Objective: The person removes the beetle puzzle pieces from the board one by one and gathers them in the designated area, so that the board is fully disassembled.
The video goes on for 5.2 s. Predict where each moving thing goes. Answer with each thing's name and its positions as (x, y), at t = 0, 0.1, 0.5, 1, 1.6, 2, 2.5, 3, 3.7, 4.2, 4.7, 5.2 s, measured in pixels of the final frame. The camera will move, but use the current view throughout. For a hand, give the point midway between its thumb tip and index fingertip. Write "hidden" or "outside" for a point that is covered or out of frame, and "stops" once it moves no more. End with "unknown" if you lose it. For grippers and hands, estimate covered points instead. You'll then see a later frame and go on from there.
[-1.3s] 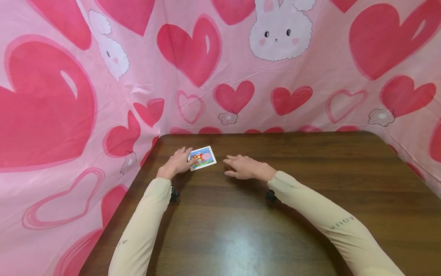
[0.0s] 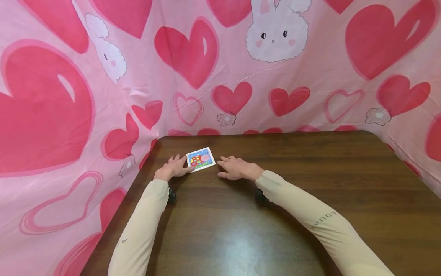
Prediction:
white-framed beetle puzzle board: (201, 159) (200, 160) (203, 163) (204, 166) (205, 167) (207, 167) (209, 168) (211, 168) (216, 169) (219, 170) (221, 170) (223, 170)
blue and red puzzle piece: (193, 156) (193, 156) (195, 159) (197, 162) (198, 162) (200, 163) (202, 163) (203, 163) (208, 164) (212, 164) (214, 164) (217, 165)
mostly blue puzzle piece: (199, 154) (199, 154) (201, 157) (203, 160) (205, 161) (207, 161) (209, 162) (210, 162) (215, 162) (219, 162) (220, 162) (224, 163)

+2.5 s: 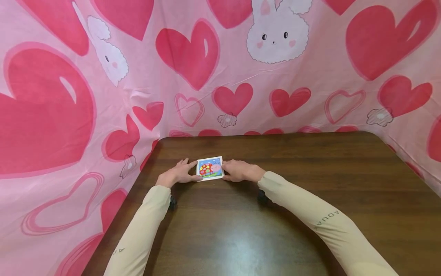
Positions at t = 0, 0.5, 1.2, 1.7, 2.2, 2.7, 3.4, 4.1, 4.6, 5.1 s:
white-framed beetle puzzle board: (210, 169) (211, 169) (216, 170) (219, 170) (222, 170) (225, 170) (232, 171) (238, 172) (243, 171) (248, 173)
blue and red puzzle piece: (203, 164) (204, 164) (209, 164) (212, 165) (214, 165) (217, 166) (224, 166) (230, 167) (235, 166) (240, 167)
mostly blue puzzle piece: (209, 163) (211, 163) (215, 163) (219, 163) (221, 163) (225, 164) (231, 164) (237, 165) (242, 165) (247, 166)
right hand: (222, 177) (224, 177) (229, 178) (232, 179) (235, 178) (238, 180) (245, 180) (252, 181) (257, 182) (262, 183)

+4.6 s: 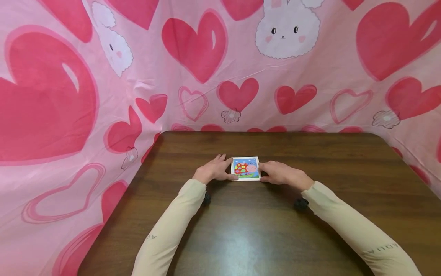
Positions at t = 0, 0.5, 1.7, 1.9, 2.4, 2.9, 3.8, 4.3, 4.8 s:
white-framed beetle puzzle board: (246, 169) (250, 171) (255, 173) stops
blue and red puzzle piece: (238, 163) (243, 165) (248, 167) stops
mostly blue puzzle piece: (245, 162) (250, 164) (255, 166) (256, 166) (255, 166) (255, 166) hidden hidden hidden
right hand: (260, 179) (265, 181) (271, 185) (270, 183) (260, 172) (254, 169) (248, 167) stops

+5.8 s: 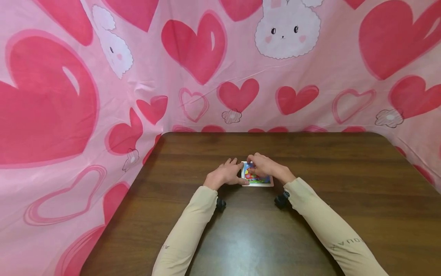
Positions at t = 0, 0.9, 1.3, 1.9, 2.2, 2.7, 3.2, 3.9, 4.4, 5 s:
blue and red puzzle piece: (248, 166) (249, 166) (249, 166) (251, 166) (253, 167) (260, 166) (266, 165) (277, 166) (284, 169) (286, 170)
right hand: (248, 169) (248, 168) (249, 166) (249, 165) (252, 164) (259, 162) (265, 162) (277, 164) (284, 165) (287, 168)

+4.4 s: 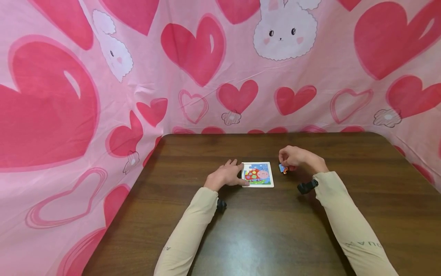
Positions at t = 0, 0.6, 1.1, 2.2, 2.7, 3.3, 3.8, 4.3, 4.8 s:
right hand: (284, 166) (286, 169) (286, 168) (273, 161) (267, 161) (261, 165) (258, 169) stops

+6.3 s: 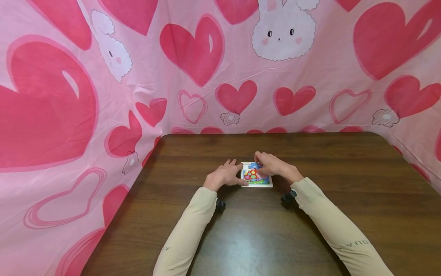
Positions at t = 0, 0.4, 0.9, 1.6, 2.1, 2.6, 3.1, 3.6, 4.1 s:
mostly blue puzzle piece: (254, 166) (254, 166) (254, 167) (254, 166) (258, 164) (263, 165) (273, 166) (285, 165) (292, 165)
right hand: (257, 168) (256, 168) (256, 169) (257, 170) (259, 166) (265, 166) (276, 169) (288, 167) (295, 166)

